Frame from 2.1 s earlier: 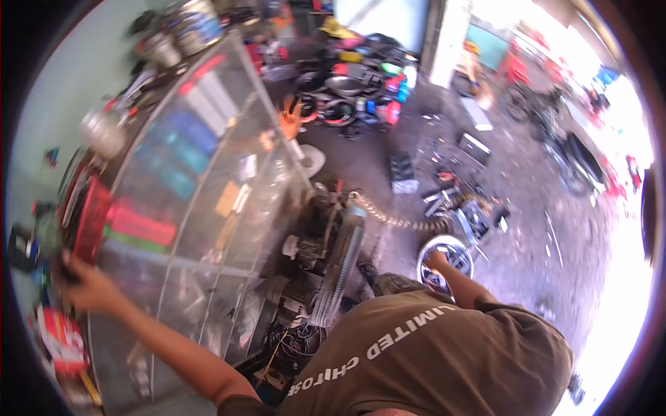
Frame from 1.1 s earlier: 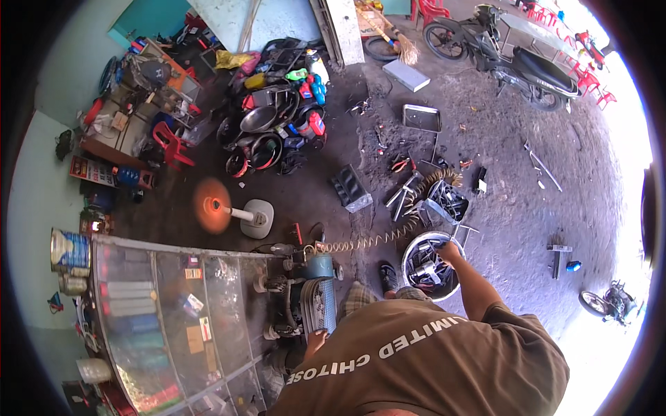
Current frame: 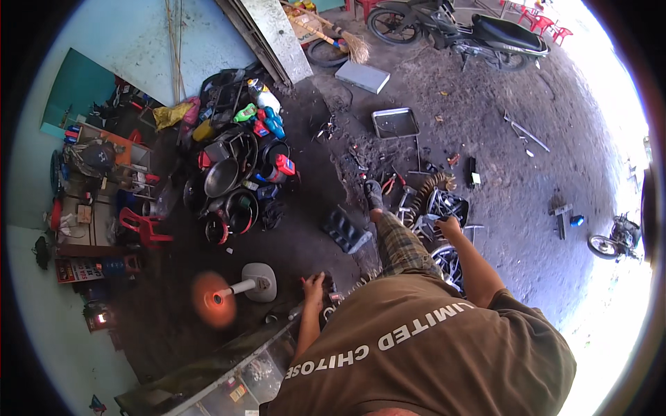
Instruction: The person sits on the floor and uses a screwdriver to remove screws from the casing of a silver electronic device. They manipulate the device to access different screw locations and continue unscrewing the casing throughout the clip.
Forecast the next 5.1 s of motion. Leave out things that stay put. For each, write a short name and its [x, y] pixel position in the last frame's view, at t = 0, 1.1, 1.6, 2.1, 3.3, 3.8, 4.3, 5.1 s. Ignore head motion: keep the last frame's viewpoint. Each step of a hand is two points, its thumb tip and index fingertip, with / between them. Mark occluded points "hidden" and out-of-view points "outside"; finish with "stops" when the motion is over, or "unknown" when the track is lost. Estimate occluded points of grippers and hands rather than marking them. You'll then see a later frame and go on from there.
silver DVD player: [362, 77] [362, 77] [362, 77] [362, 77] [362, 77] [362, 77] [362, 77] [348, 131]
black power cord: hidden [341, 99] [341, 99] [341, 99] [385, 135] [359, 135] [382, 119] [383, 95]
left hand: [321, 273]/[324, 273] [331, 112]/[334, 117] [348, 133]/[352, 137] [340, 184]/[343, 190] [351, 172]/[351, 175] [363, 157]/[366, 150] [364, 133]/[361, 142] [371, 125]/[370, 124]
right hand: [434, 221]/[436, 224] [406, 166]/[411, 169] [375, 157]/[379, 163] [388, 182]/[392, 185] [395, 148]/[401, 150] [367, 149]/[369, 147] [383, 132]/[385, 129] [373, 124]/[376, 115]

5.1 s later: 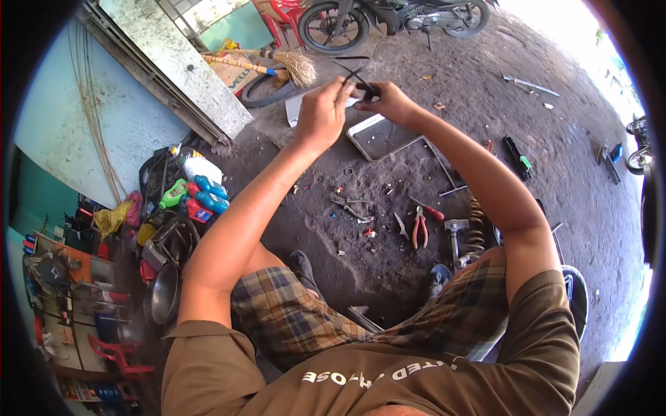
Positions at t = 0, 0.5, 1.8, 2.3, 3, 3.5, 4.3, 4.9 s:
silver DVD player: [296, 108] [343, 101] [349, 146] [356, 167] stops
black power cord: [355, 75] [349, 92] [392, 169] [418, 224] [403, 242] [401, 245] [420, 247] [393, 192]
left hand: [352, 86]/[349, 90] [303, 29]/[334, 46] [400, 236]/[386, 230] [442, 255]/[431, 254] [428, 310]/[522, 252] [463, 345]/[544, 273] [396, 177]/[396, 141] [335, 181]/[317, 182]
right hand: [356, 109]/[355, 92] [338, 123]/[347, 127] [364, 128]/[381, 142] [387, 230]/[391, 232] [420, 230]/[426, 227] [424, 228]/[428, 224] [401, 213]/[400, 207] [404, 178]/[410, 175]

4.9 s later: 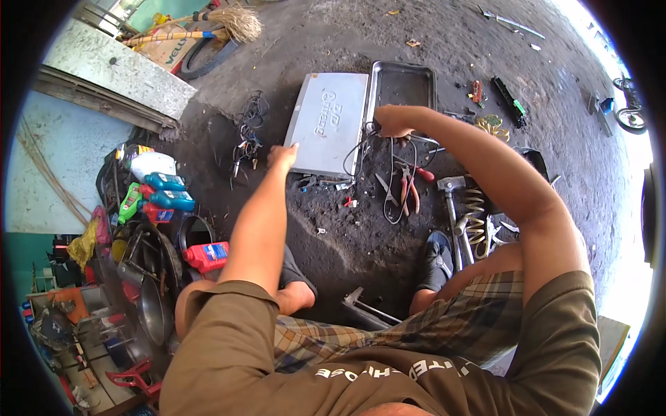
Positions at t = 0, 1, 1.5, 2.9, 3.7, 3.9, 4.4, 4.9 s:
silver DVD player: [328, 123] [310, 120] [345, 149] [392, 159] [363, 164] [358, 162] [344, 170] [352, 157]
black power cord: [377, 156] [394, 137] [412, 152] [444, 157] stops
left hand: [304, 145]/[284, 149] [259, 116]/[259, 129] [290, 100]/[286, 111] [336, 133]/[320, 101] [347, 148]/[327, 109] [353, 129]/[327, 100] [355, 114]/[338, 91] [377, 118]/[378, 80]
right hand: [388, 136]/[395, 132] [397, 128]/[399, 126] [409, 140]/[396, 116] [417, 130]/[388, 95] [399, 121]/[364, 88] [393, 118]/[360, 79] [408, 119]/[369, 76] [438, 147]/[444, 144]

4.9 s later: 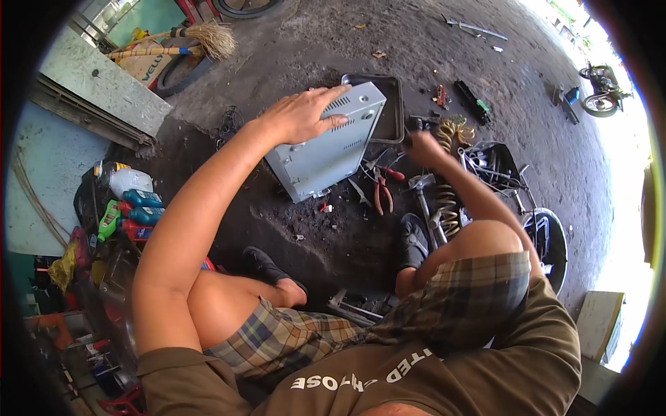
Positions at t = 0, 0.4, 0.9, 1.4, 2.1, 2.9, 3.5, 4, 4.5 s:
red-handled screwdriver: [389, 172] [386, 177] [420, 134] [373, 27] [363, 41] [365, 41] [364, 43] [362, 41] [359, 43]
left hand: [340, 121]/[339, 87] [335, 123]/[346, 86] [337, 121]/[351, 96] [343, 89]/[351, 82] [355, 88]/[353, 83] stops
right hand: [399, 147]/[404, 144] [392, 187]/[396, 177] [409, 142]/[414, 134] [369, 21]/[375, 7] [359, 44]/[365, 25] [355, 45]/[368, 25] [349, 47]/[364, 22] [355, 40]/[361, 29] [344, 46]/[349, 28]

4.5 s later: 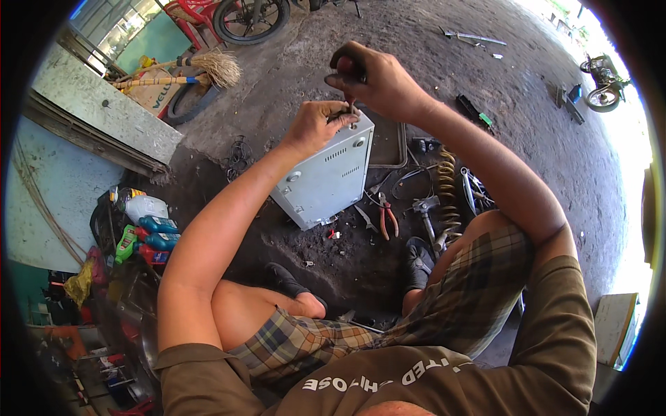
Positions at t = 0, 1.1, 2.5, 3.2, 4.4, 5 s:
right hand: [334, 82]/[338, 62] [336, 86]/[344, 57] [341, 89]/[347, 56] [338, 91]/[348, 60] [340, 95]/[348, 70] [340, 89]/[347, 66]

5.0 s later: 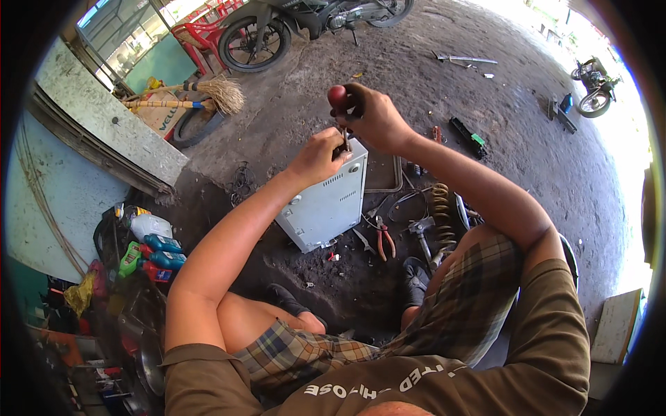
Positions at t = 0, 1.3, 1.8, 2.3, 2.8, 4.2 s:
red-handled screwdriver: [339, 109] [339, 111] [341, 109] [355, 118] [364, 139] [346, 138]
left hand: [347, 156]/[342, 148] [349, 156]/[340, 148] [350, 156]/[342, 149] [347, 139]/[343, 138] [335, 133]/[335, 134] [304, 159]/[305, 149]
right hand: [335, 118]/[340, 97] [336, 123]/[339, 106] [339, 120]/[340, 101] [349, 128]/[355, 129] [346, 135]/[342, 138] [335, 154]/[340, 149]

